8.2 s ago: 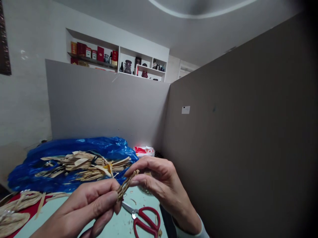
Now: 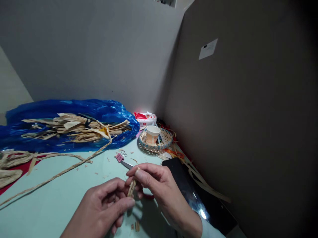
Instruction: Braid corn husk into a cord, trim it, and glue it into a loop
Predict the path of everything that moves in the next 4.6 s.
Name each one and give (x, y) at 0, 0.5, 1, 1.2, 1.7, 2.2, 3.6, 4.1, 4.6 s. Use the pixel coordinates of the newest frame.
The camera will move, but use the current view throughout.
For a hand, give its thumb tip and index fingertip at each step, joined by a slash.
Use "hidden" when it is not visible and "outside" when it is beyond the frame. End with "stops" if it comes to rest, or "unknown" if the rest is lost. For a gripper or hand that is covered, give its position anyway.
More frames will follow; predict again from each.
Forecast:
long braided corn husk cord: (132, 188) (134, 188) (119, 201) (115, 199) (135, 195) (53, 172) (78, 162) (43, 173) (102, 143)
left hand: (143, 195)/(135, 201) (139, 201)/(140, 197) (121, 165)/(119, 171) (102, 151)/(101, 145) (95, 124)/(97, 123) (79, 67)/(82, 71) (69, 93)/(77, 97) (56, 95)/(70, 111) (101, 140)/(82, 179)
right hand: (134, 171)/(128, 179) (133, 173)/(127, 180) (142, 161)/(138, 162) (144, 159)/(139, 161) (160, 147)/(154, 149) (159, 145)/(151, 142) unknown

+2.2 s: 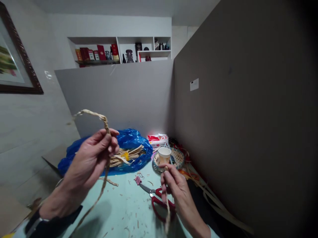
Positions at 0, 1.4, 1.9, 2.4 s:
long braided corn husk cord: (102, 190) (110, 184) (98, 191) (124, 171)
left hand: (112, 131)/(113, 133) (104, 138)/(108, 139) (101, 145)/(106, 152) (123, 170)/(114, 195)

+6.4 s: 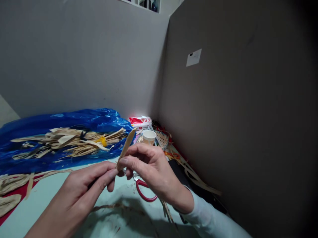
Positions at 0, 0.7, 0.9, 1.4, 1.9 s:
long braided corn husk cord: (120, 167) (98, 230) (91, 232) (89, 237) (96, 237)
red-handled scissors: (141, 184) (140, 179) (138, 179) (137, 180) (137, 191)
left hand: (118, 171)/(111, 189) (85, 172)/(84, 187) (85, 176)/(85, 190) (93, 182)/(97, 192) (92, 183)/(98, 191)
right hand: (117, 159)/(122, 166) (148, 181)/(146, 182) (146, 181)/(144, 182) (130, 200)/(131, 174) (123, 217)/(132, 196)

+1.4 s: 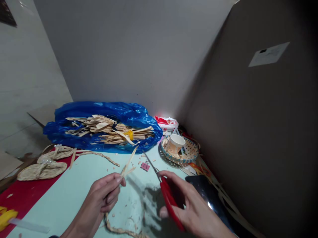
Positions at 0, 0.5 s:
long braided corn husk cord: (117, 230) (123, 234)
red-handled scissors: (164, 187) (164, 200)
right hand: (158, 209)/(159, 178) (151, 226)/(159, 204)

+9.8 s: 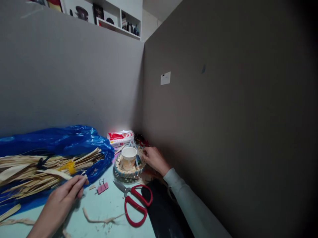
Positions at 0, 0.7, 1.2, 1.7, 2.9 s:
right hand: (142, 157)/(144, 153) (151, 156)/(152, 151) (150, 164)/(152, 158) (148, 160)/(150, 155) (176, 118)/(171, 115)

